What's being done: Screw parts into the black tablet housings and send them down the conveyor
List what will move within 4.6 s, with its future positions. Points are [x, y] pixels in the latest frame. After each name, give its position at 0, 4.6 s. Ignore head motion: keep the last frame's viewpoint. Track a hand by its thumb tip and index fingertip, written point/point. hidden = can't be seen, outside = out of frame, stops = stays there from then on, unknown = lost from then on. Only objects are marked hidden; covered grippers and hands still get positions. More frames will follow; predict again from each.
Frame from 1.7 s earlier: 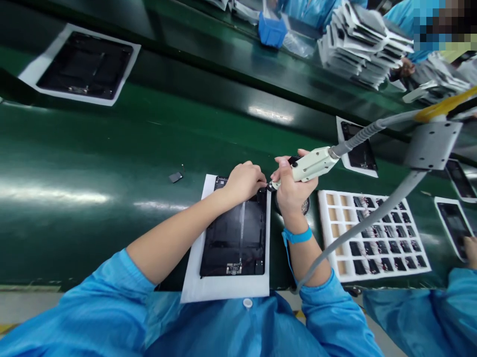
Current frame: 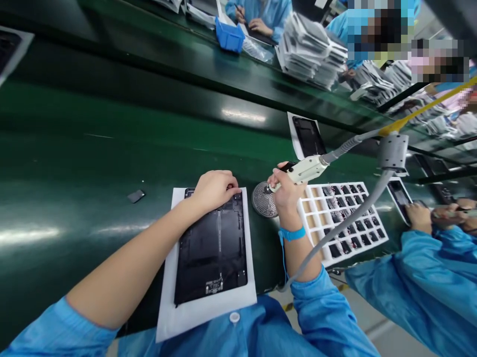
pale green electric screwdriver: [306, 171] [282, 193]
black tablet housing on white foam sheet: [309, 137] [276, 131]
left hand: [238, 188]/[234, 192] [252, 138]/[250, 138]
right hand: [274, 169]/[280, 167] [274, 196]/[272, 191]

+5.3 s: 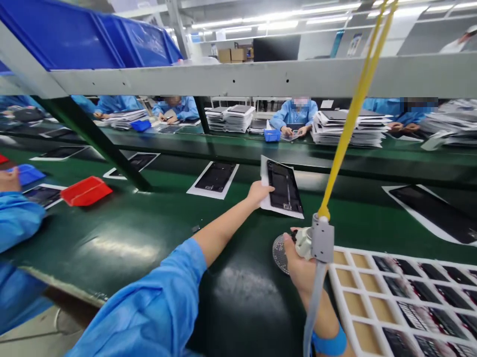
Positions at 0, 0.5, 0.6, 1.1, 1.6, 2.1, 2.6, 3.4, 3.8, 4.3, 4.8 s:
pale green electric screwdriver: [304, 243] [311, 242] [313, 242] [320, 241] [316, 242] [317, 243] [324, 242] [325, 232] [288, 213] [284, 214] [307, 224]
black tablet housing on white foam sheet: [284, 186] [241, 285] [240, 287] [237, 283] stops
small black speaker module: [195, 228] [195, 228] [195, 228] [194, 230] [247, 232] hidden hidden hidden hidden hidden hidden
left hand: [275, 189]/[275, 187] [218, 289]/[222, 283] [214, 288]/[214, 293] [197, 235]/[194, 233] [252, 233]/[253, 231] [261, 235]/[261, 238] [267, 237]/[265, 241] [268, 236]/[267, 240] stops

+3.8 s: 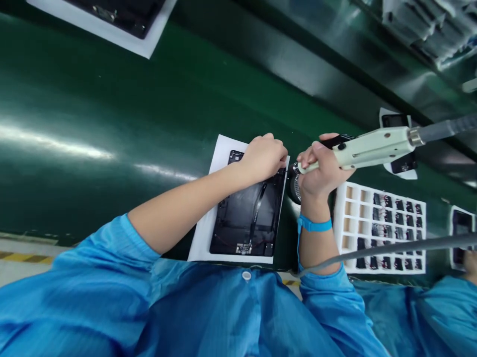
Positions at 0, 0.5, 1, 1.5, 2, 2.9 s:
pale green electric screwdriver: [370, 149] [358, 149] [390, 170] [366, 165] [354, 162] [360, 147]
right hand: [317, 138]/[320, 142] [304, 144]/[309, 147] [337, 159]/[344, 157] [325, 154]/[330, 155] [323, 151]/[326, 151] [307, 144]/[314, 141]

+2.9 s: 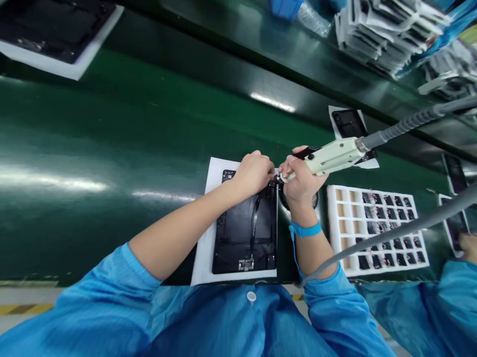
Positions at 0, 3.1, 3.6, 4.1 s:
pale green electric screwdriver: [334, 157] hidden hidden [320, 240]
small black wired speaker module: hidden hidden [397, 250] [380, 184]
left hand: [268, 175]/[269, 177] [351, 244]/[348, 246] [357, 242]/[369, 247] [364, 186]/[346, 173]

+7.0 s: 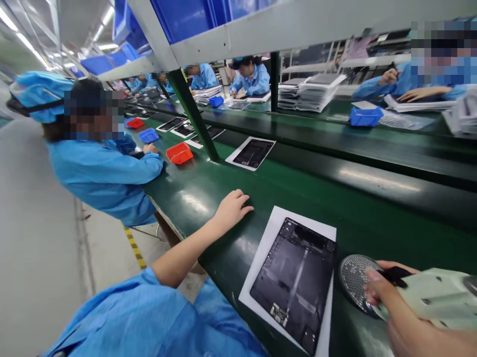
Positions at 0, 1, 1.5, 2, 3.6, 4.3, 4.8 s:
pale green electric screwdriver: hidden [430, 285] [435, 286] [420, 278] outside [464, 276] [447, 258]
small black wired speaker module: hidden [327, 238] [328, 242] [350, 247] hidden hidden hidden
left hand: [249, 208]/[249, 204] [332, 234]/[328, 239] [336, 237]/[331, 242] [365, 239]/[351, 245] [335, 240]/[329, 239] [339, 241]/[334, 243] [343, 250]/[333, 247]

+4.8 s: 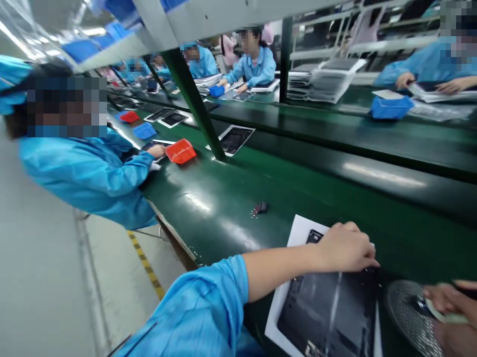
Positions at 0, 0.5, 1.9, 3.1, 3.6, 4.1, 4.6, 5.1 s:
left hand: [380, 267]/[366, 261] [376, 259]/[369, 258] [373, 255]/[367, 255] [364, 250]/[359, 252] [368, 253]/[363, 254] [369, 249]/[362, 252] [369, 249]/[358, 248] [367, 249]/[364, 254]

